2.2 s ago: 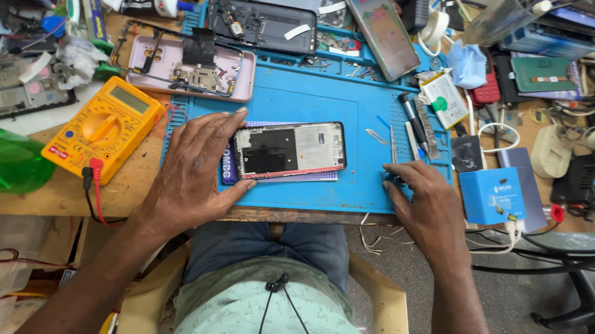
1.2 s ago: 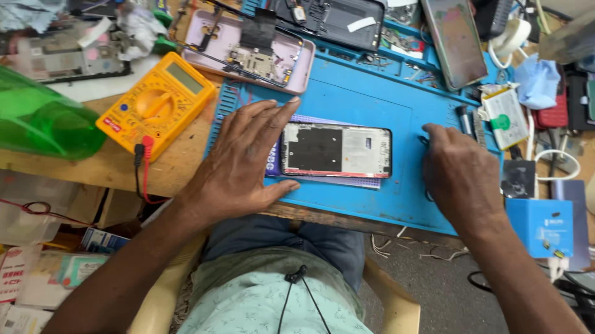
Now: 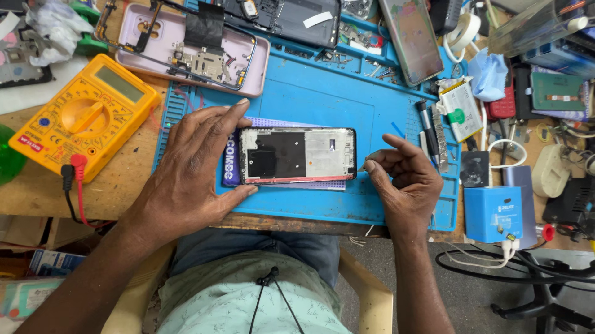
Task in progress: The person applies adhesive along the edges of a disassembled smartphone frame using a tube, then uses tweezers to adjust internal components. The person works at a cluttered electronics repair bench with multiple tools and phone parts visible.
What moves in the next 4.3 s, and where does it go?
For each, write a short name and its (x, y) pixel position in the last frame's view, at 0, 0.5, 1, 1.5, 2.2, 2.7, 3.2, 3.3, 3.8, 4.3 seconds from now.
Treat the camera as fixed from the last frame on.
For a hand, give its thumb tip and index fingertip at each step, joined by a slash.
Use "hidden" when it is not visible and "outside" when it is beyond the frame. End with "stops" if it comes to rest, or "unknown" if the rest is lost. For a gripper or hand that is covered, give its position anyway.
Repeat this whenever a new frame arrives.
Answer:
right hand: (369, 166)/(383, 144) (387, 166)/(394, 159) (371, 164)/(381, 153) (367, 167)/(377, 157) (366, 167)/(375, 159) (365, 168)/(374, 158) stops

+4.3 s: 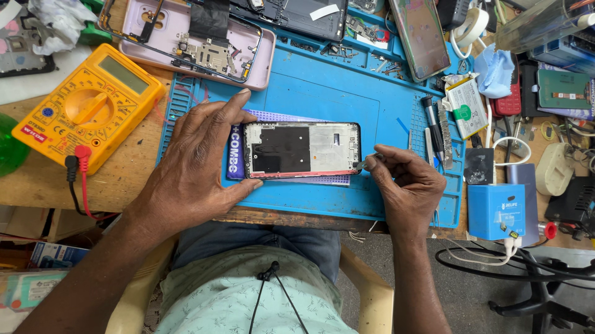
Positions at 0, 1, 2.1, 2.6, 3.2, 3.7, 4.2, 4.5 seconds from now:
small metal scalpel blade: (363, 164) (360, 165) (400, 165) stops
long silver tweezers: (430, 155) (430, 155) (457, 169) (443, 177) (431, 200) (492, 185) (463, 182) (460, 182)
right hand: (369, 162)/(379, 150) (367, 162)/(376, 151) (443, 182)/(453, 165) (459, 198)/(474, 167) (421, 213)/(427, 195) (434, 163)/(447, 153) (401, 162)/(418, 152) (398, 161)/(416, 152)

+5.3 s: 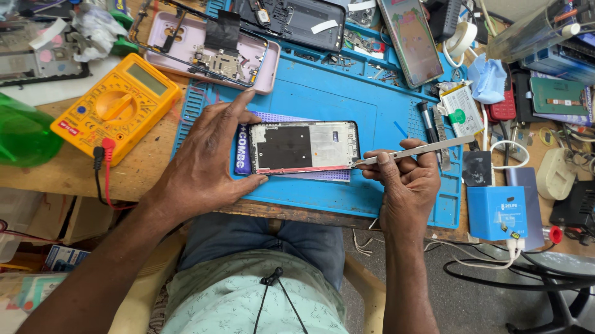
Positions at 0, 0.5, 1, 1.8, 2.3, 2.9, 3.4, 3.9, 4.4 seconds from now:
long silver tweezers: (414, 151) (420, 138) (443, 136) (542, 247) (521, 224) (431, 161) (421, 187) stops
thin red adhesive liner strip: (304, 169) (298, 173) (291, 179) (396, 272) hidden hidden (238, 243) (213, 236) hidden
left hand: (261, 180)/(249, 88) (261, 180)/(247, 88) (258, 180)/(241, 93) (356, 246)/(360, 228) (233, 223)/(243, 226) (208, 234)/(216, 242) (232, 242)/(236, 250) (193, 237)/(197, 233) (153, 222)/(143, 195)
right hand: (384, 154)/(401, 142) (388, 142)/(409, 125) (421, 135)/(447, 120) (480, 224)/(506, 211) (466, 206)/(489, 193) (429, 190)/(445, 168) (251, 243)/(251, 226) (269, 243)/(261, 225) (346, 185)/(368, 109)

